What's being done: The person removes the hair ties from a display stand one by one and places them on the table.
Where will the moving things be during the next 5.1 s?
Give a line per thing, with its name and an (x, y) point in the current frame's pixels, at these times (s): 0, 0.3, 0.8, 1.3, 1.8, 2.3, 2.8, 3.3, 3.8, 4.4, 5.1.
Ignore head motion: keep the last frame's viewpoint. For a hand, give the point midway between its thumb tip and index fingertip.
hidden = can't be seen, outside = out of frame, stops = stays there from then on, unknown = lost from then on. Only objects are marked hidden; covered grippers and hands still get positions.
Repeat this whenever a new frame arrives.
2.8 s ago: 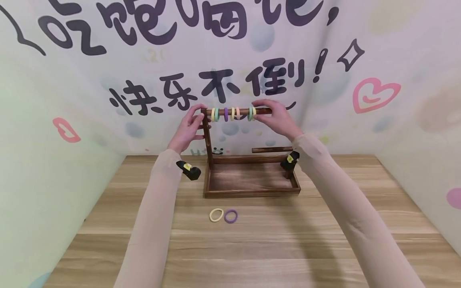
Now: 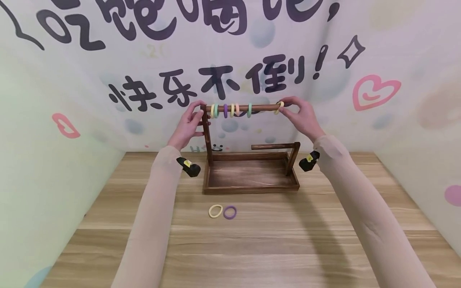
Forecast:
yellow hair tie: (279, 107) (281, 107) (285, 111) (289, 121) (296, 122) (294, 130) (292, 141) (289, 154) (280, 169) (270, 178) (260, 187)
right hand: (279, 105) (280, 106) (285, 109) (290, 118) (298, 120) (297, 130) (294, 139) (290, 153) (281, 167) (270, 178) (261, 186)

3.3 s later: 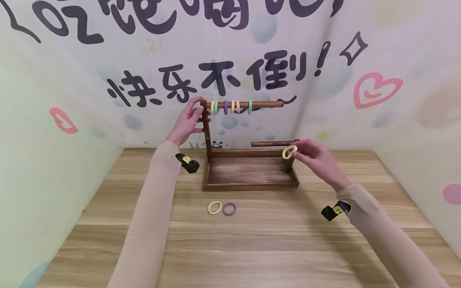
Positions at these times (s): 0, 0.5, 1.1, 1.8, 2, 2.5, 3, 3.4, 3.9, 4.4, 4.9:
yellow hair tie: (290, 152) (280, 166) (270, 176) (260, 185) (257, 190) (247, 200) (242, 208) stops
right hand: (291, 150) (281, 165) (270, 175) (260, 184) (257, 188) (249, 198) (243, 205) (242, 205) (243, 204) (249, 192) (254, 177)

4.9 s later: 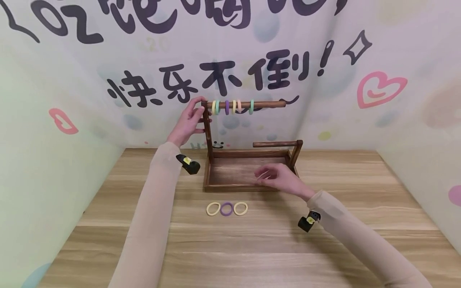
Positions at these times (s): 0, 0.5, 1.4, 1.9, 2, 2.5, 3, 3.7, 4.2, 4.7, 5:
mint green hair tie: (252, 107) (252, 107) (252, 107) (252, 107) (252, 107) (252, 108) (250, 107) (252, 106) (264, 105) (283, 104) (290, 105)
right hand: (256, 178) (264, 152) (258, 111) (251, 107) (251, 106) (250, 107) (249, 106) (251, 104) (263, 102) (282, 102) (290, 103)

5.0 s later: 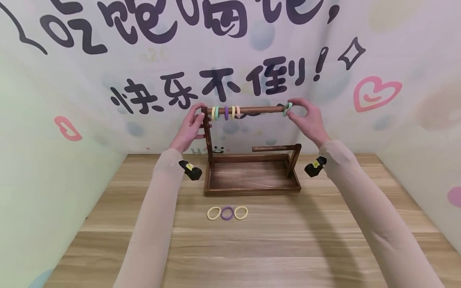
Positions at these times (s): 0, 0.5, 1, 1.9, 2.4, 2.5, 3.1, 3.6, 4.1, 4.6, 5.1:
mint green hair tie: (287, 109) (291, 114) (293, 125) (294, 138) (288, 148) (286, 150) (277, 164) (269, 177) (266, 184) (259, 195) (256, 205)
right hand: (287, 107) (291, 112) (293, 123) (294, 136) (289, 147) (287, 149) (278, 164) (270, 176) (266, 183) (259, 194) (257, 203)

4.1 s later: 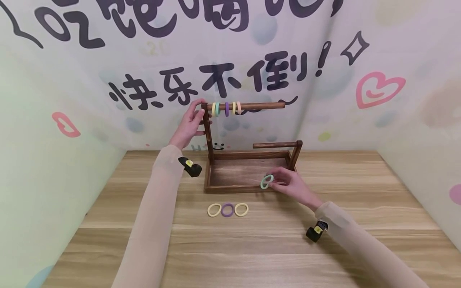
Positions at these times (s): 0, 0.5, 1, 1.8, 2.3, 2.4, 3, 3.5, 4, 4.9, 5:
mint green hair tie: (267, 182) (260, 193) (257, 202) (255, 204) (256, 208) stops
right hand: (267, 180) (260, 191) (257, 200) (256, 201) (259, 205) (260, 204) (263, 187) (264, 179) (264, 168) (258, 134) (258, 127)

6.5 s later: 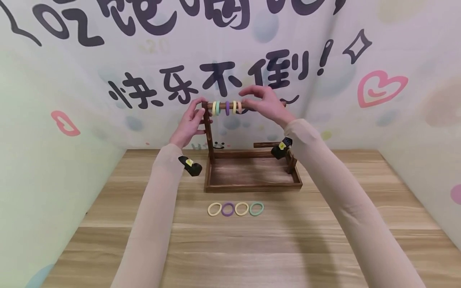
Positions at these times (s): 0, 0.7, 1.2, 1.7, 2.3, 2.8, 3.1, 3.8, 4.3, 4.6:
peach pink hair tie: (240, 107) (239, 106) (244, 104) (251, 103) (261, 103) (270, 104) (275, 103) (288, 104) (295, 107) (297, 111)
right hand: (240, 98) (237, 105) (241, 102) (249, 101) (259, 100) (267, 100) (273, 99) (287, 100) (296, 104) (298, 107)

